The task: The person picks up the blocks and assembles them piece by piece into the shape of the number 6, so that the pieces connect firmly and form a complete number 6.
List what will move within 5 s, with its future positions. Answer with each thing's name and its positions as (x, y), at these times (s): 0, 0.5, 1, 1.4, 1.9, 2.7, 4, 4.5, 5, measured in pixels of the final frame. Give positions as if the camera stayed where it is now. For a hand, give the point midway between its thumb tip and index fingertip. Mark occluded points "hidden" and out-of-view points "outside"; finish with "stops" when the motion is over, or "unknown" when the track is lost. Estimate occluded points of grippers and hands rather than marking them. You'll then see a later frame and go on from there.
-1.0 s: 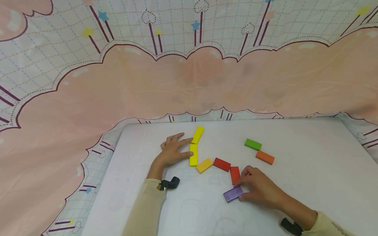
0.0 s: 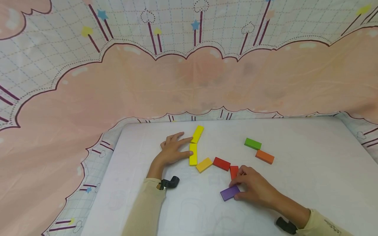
right hand: (227, 192) (226, 192) (231, 173) (232, 174) (232, 175) (228, 192) (232, 175) (225, 188) (225, 194)

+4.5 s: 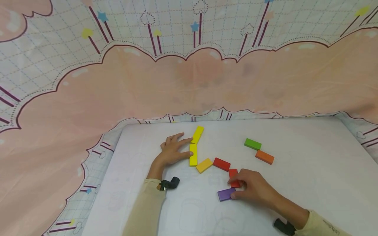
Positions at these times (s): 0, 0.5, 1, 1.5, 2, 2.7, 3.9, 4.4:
orange block: (265, 157) (265, 157) (265, 157) (265, 157) (264, 158) (265, 157) (250, 164) (238, 171)
right hand: (225, 189) (225, 195) (225, 193) (240, 172) (257, 159) (262, 160) (247, 166) (234, 173)

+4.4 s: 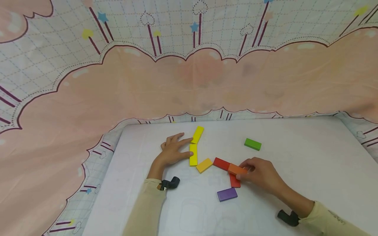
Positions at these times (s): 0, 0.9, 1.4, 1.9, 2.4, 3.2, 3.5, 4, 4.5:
orange block: (237, 170) (215, 183) (209, 187) (208, 189) stops
right hand: (234, 172) (211, 187) (205, 191) (204, 194) (204, 196) (208, 191) (221, 175) (234, 173) (234, 176)

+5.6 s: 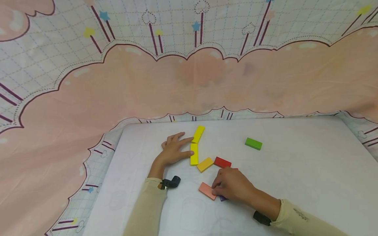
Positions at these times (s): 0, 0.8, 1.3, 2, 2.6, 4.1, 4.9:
green block: (253, 144) (253, 144) (253, 144) (253, 143) (253, 145) (210, 166) (196, 176)
right hand: (208, 191) (209, 190) (231, 156) (251, 143) (251, 146) (205, 167) (192, 176)

